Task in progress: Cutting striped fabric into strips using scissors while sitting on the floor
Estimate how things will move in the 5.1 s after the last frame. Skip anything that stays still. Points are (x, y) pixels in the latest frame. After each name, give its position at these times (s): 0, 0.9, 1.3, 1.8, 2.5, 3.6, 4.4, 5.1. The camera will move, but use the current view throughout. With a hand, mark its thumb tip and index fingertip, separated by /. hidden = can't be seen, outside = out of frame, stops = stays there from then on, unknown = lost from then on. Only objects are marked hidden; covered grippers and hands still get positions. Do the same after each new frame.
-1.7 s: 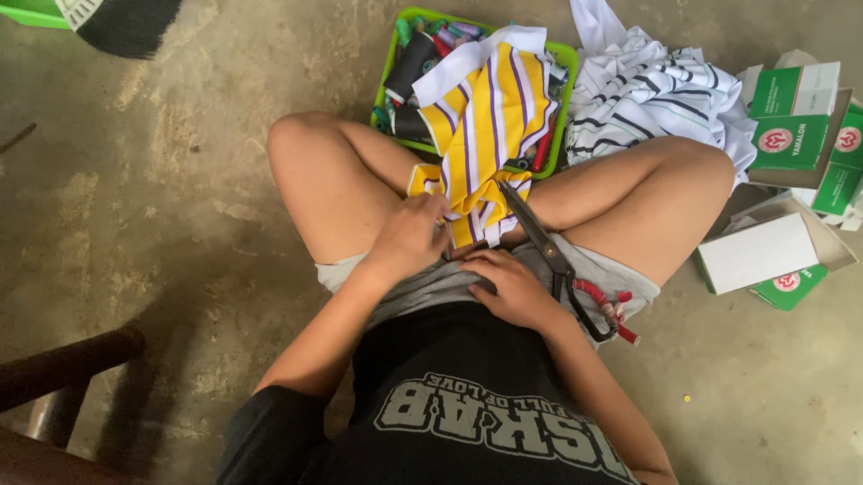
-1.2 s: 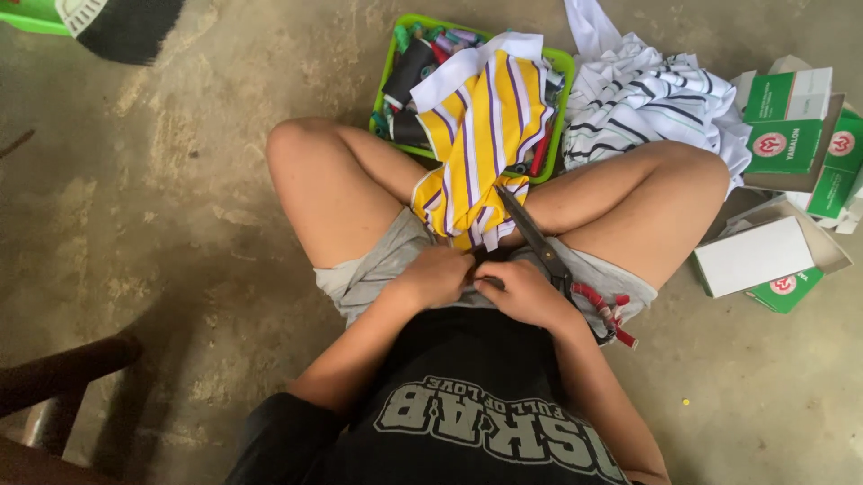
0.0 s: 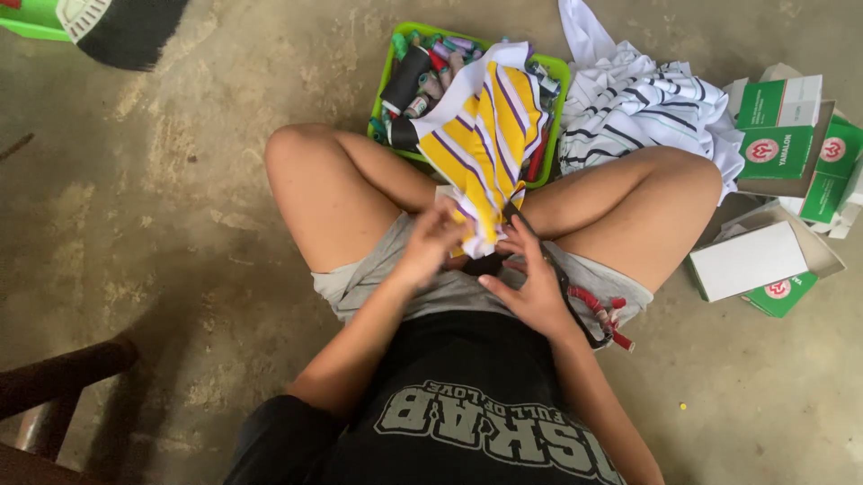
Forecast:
yellow, white and purple striped fabric: (483, 143) (481, 166) (480, 163) (480, 165) (478, 181) (481, 181) (486, 185) (485, 195)
left hand: (474, 221)/(465, 216) (479, 241)/(479, 229) (473, 236)/(481, 215) (456, 260)/(462, 257) (497, 304)/(528, 227) (494, 288)/(508, 234) (172, 203)/(183, 212) (482, 283)/(474, 290)
right hand: (483, 279)/(516, 218) (504, 306)/(514, 263) (507, 292)/(493, 287) (516, 275)/(507, 261) (484, 271)/(480, 235) (473, 278)/(496, 301) (495, 262)/(493, 266) (479, 327)/(474, 305)

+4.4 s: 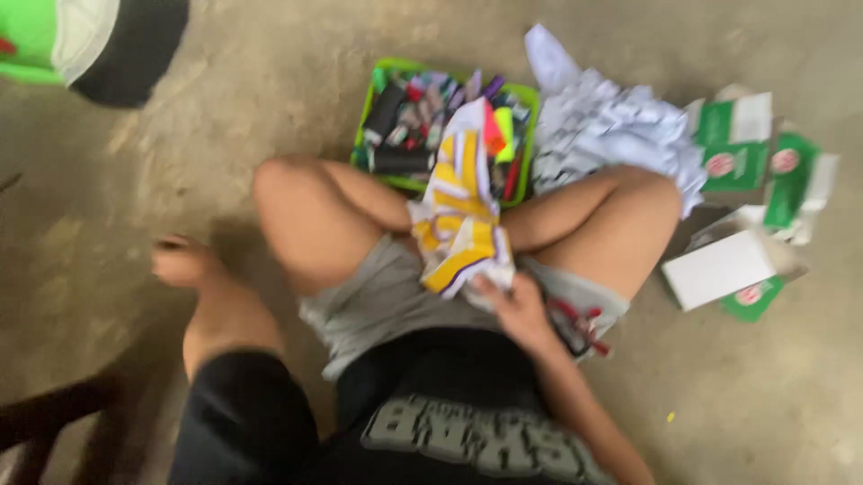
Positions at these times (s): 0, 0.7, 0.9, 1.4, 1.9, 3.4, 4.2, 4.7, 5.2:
yellow, white and purple striped fabric: (462, 209) (460, 217) (462, 217) (463, 217) (459, 207) (452, 219) (387, 266) (436, 260) (558, 152)
left hand: (162, 236)/(173, 245) (464, 302)/(457, 309) (460, 282)/(454, 280) (437, 261)/(425, 252) (454, 275)/(452, 266) (425, 243)/(423, 250) (335, 278)/(324, 249) (343, 185)/(360, 175) (414, 95)/(433, 95)
right hand: (476, 281)/(475, 286) (460, 342)/(455, 322) (545, 369)/(561, 368) (546, 289)/(541, 276) (461, 284)/(463, 270) (469, 289)/(462, 283) (429, 290)/(420, 289) (507, 280)/(498, 257) (702, 162)/(713, 147)

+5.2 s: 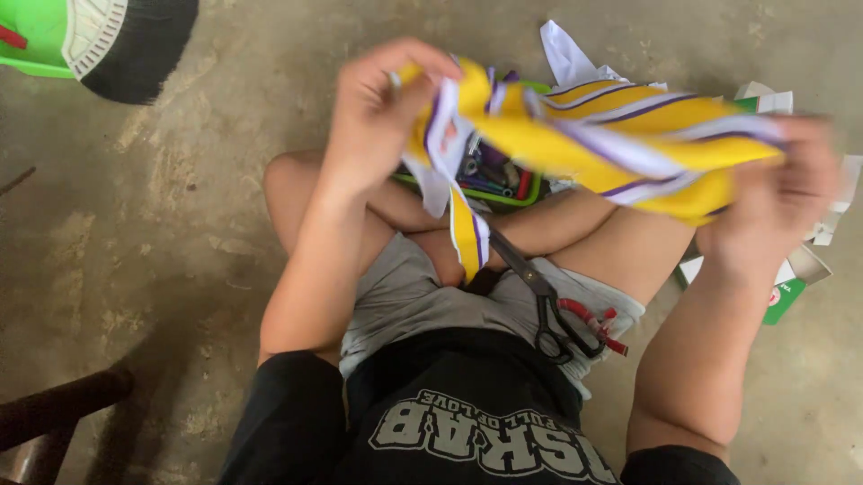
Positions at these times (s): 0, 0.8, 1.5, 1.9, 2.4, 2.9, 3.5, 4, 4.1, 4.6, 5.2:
yellow, white and purple striped fabric: (587, 141) (687, 112) (529, 184) (530, 184) (532, 180) (535, 180) (529, 186) (519, 189) (516, 197) (507, 196) (504, 194)
large black scissors with red-wrapped handle: (541, 287) (541, 287) (541, 287) (535, 283) (546, 284) (567, 300) (665, 242) (553, 193) (544, 201) (561, 203) (590, 188)
left hand: (433, 79)/(454, 80) (486, 78)/(493, 50) (458, 216)/(475, 205) (458, 213)/(474, 203) (458, 220)/(475, 214) (456, 214)/(468, 196) (456, 227)/(472, 215) (450, 215)/(463, 204) (448, 216)/(461, 206) (448, 212)/(457, 196) (461, 216)/(472, 198)
right hand: (744, 152)/(756, 135) (834, 63)/(817, 70) (563, 284)/(577, 282) (545, 332)/(555, 307) (550, 335)/(564, 287) (582, 343)/(567, 303) (581, 290)/(587, 286) (541, 245)/(575, 224) (545, 252)/(567, 232) (552, 255)/(571, 233) (568, 249)/(592, 224)

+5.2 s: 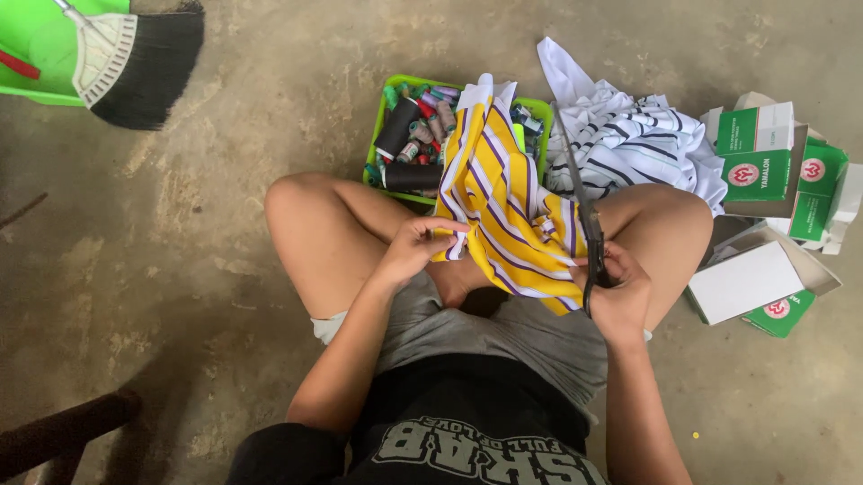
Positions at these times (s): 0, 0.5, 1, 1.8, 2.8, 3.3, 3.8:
yellow, white and purple striped fabric: (502, 216) (552, 166) (515, 202) (498, 170) (490, 173) (487, 173) (492, 178)
large black scissors with red-wrapped handle: (584, 216) (721, 128) (628, 229) (528, 299) (517, 297) (512, 296) (509, 300)
left hand: (459, 239)/(470, 221) (449, 120)/(470, 114) (444, 242)/(478, 220) (467, 189)/(478, 161) (474, 204)/(476, 152) (472, 212)/(469, 153) (466, 205)/(459, 144)
right hand: (568, 269)/(591, 244) (660, 179)/(698, 160) (598, 287)/(605, 263) (567, 375)/(532, 334) (556, 368)/(514, 329) (546, 370)/(511, 325) (543, 379)/(512, 335)

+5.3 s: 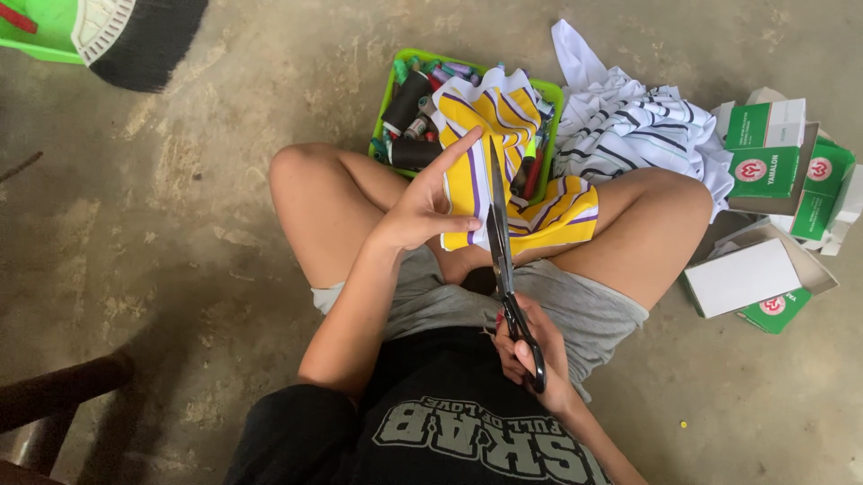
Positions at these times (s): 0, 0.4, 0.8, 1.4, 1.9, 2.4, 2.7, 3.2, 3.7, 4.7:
left hand: (484, 227)/(482, 131) (488, 228)/(482, 132) (485, 230)/(481, 137) (479, 204)/(473, 136) (477, 177)/(480, 130) (482, 184)/(484, 131) (491, 200)/(486, 122) (498, 212)/(487, 123) (496, 218)/(485, 128) (486, 218)/(479, 129)
right hand: (518, 344)/(499, 300) (513, 343)/(499, 305) (508, 342)/(502, 299) (503, 339)/(502, 297) (510, 342)/(500, 296) (512, 343)/(501, 302) (512, 341)/(504, 300) (511, 340)/(507, 295) (503, 338)/(504, 295) (497, 332)/(498, 288)

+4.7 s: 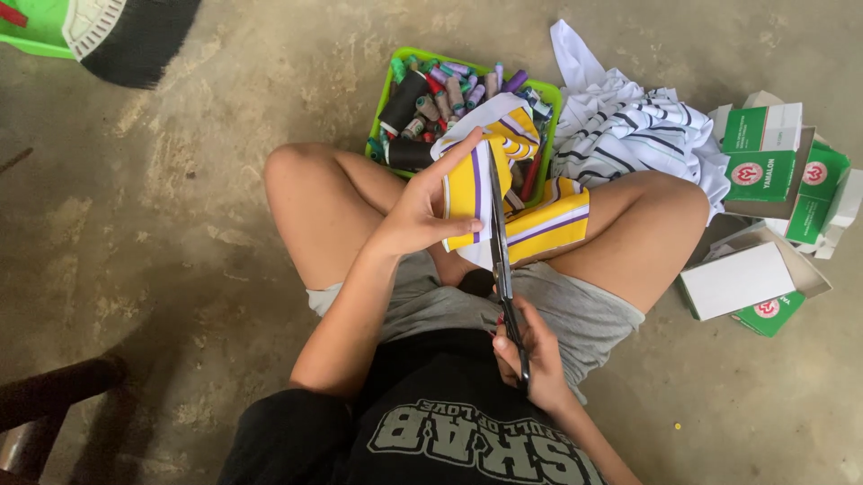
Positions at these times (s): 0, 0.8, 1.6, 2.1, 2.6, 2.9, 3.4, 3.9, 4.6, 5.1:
yellow, white and purple striped fabric: (496, 182) (485, 174) (492, 190) (492, 219) (509, 227) (495, 226) (490, 225) (488, 224) (474, 239) (521, 205)
large black scissors with red-wrapped handle: (503, 269) (498, 274) (577, 240) (576, 221) (524, 232) (544, 217) (554, 214) (514, 235) (534, 225) (654, 140)
left hand: (486, 224)/(479, 133) (430, 158)/(418, 111) (476, 229)/(485, 192) (485, 249)/(498, 267) (458, 229)/(464, 231) (480, 246)/(497, 253) (492, 247)/(514, 256) (472, 222)/(460, 189) (426, 211)/(415, 170) (461, 163)/(485, 156)
right hand: (495, 337)/(497, 293) (499, 350)/(506, 295) (529, 270)/(562, 245) (513, 244)/(533, 232) (474, 276)/(489, 260) (499, 254)/(510, 241) (505, 244)/(524, 234) (482, 265)/(503, 243) (520, 273)/(536, 251) (630, 180)/(649, 177)

